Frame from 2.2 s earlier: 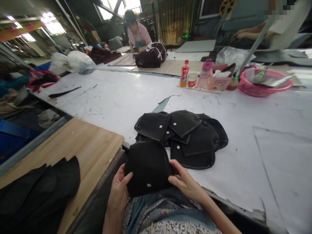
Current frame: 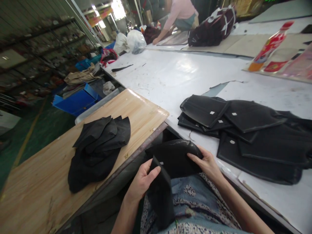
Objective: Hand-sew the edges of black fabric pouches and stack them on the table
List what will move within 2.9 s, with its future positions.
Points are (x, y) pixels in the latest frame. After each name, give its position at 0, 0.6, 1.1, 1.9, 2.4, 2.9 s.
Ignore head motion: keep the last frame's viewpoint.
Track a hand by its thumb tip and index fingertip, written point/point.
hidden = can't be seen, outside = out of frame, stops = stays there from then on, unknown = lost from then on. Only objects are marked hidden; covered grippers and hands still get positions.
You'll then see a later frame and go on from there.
black fabric pouch with white sticker: (170, 166) (181, 176) (172, 167) stops
left hand: (161, 166)/(166, 159) (157, 155)/(161, 154) (153, 156)/(152, 152) (152, 157)/(152, 161) (150, 157)/(152, 162) (149, 159)/(150, 163)
right hand: (188, 153)/(187, 151) (192, 156)/(185, 156) (193, 167)/(186, 157) (190, 154)/(195, 158) (191, 154)/(196, 159) (193, 155)/(197, 160)

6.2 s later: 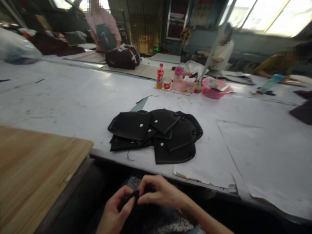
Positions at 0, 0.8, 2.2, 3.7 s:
black fabric pouch with white sticker: (144, 211) (138, 216) (139, 218) (134, 214)
right hand: (135, 206)/(141, 198) (138, 194)/(139, 189) (139, 198)/(140, 191) (141, 193)/(142, 198)

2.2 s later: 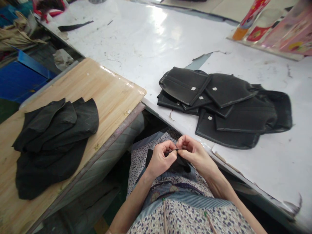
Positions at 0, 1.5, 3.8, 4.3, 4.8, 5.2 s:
black fabric pouch with white sticker: (175, 164) (172, 160) (195, 155) (184, 154) (164, 160) (161, 159)
right hand: (178, 152)/(180, 148) (181, 150)/(181, 153) (186, 165)/(188, 156) (173, 173)/(183, 155) (176, 162)/(187, 151) (176, 158)/(184, 153)

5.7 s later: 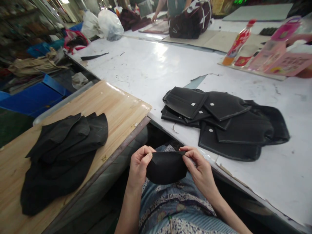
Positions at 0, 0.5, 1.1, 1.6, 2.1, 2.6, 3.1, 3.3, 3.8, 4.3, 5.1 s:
black fabric pouch with white sticker: (166, 167) (166, 168) (161, 161) (168, 167) (169, 168) (170, 167) (170, 167) (170, 167) (168, 168) (167, 168) (167, 170)
left hand: (152, 152)/(150, 161) (151, 153)/(149, 161) (152, 155)/(152, 151) (165, 156)/(164, 162) (164, 157)/(161, 164) (167, 159)/(163, 165) (167, 160)/(160, 166) (167, 159)/(160, 167) (163, 156)/(159, 165) (161, 156)/(159, 163) (170, 156)/(166, 161)
right hand: (185, 155)/(185, 162) (184, 155)/(188, 162) (171, 155)/(175, 160) (175, 161)/(178, 156) (177, 156)/(176, 157) (178, 153)/(181, 160) (175, 158)/(180, 160) (175, 156)/(179, 160) (173, 159)/(177, 159) (173, 160)/(178, 161) (170, 162)/(175, 162)

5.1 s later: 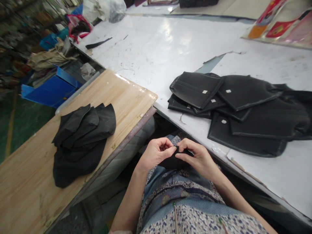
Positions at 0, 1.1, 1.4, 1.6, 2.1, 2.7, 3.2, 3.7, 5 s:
black fabric pouch with white sticker: (173, 161) (178, 160) (180, 158) (180, 159) (176, 165) (175, 165) (173, 166) (172, 167) (172, 164)
left hand: (176, 147)/(172, 152) (177, 150)/(175, 152) (180, 153)/(177, 153) (181, 154)/(177, 153) (176, 154)/(175, 156) (177, 154)/(175, 156) (178, 153)/(175, 157) (183, 155)/(177, 155) (169, 152)/(161, 157)
right hand: (176, 154)/(182, 154) (183, 152)/(180, 145) (183, 152)/(181, 146) (184, 154)/(179, 147) (182, 152)/(181, 152) (181, 159)/(185, 154) (181, 159)/(185, 160) (183, 152)/(186, 156) (179, 154)/(185, 159)

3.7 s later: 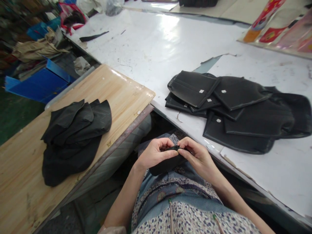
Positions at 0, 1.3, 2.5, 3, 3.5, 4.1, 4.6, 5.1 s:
black fabric pouch with white sticker: (168, 163) (168, 161) (159, 158) (111, 138) (73, 122) stops
black fabric pouch with white sticker: (193, 88) (193, 88) (193, 88) (193, 88) (190, 86) (171, 122) (165, 147) (163, 148)
left hand: (180, 152)/(173, 151) (165, 148)/(158, 153) (139, 144)/(137, 150) unknown
right hand: (179, 149)/(182, 153) (176, 151)/(181, 155) (183, 141)/(180, 147) (207, 122)/(205, 120) (208, 95)/(202, 95) (186, 138)/(184, 136) (185, 131)/(188, 123) (179, 144)/(179, 138)

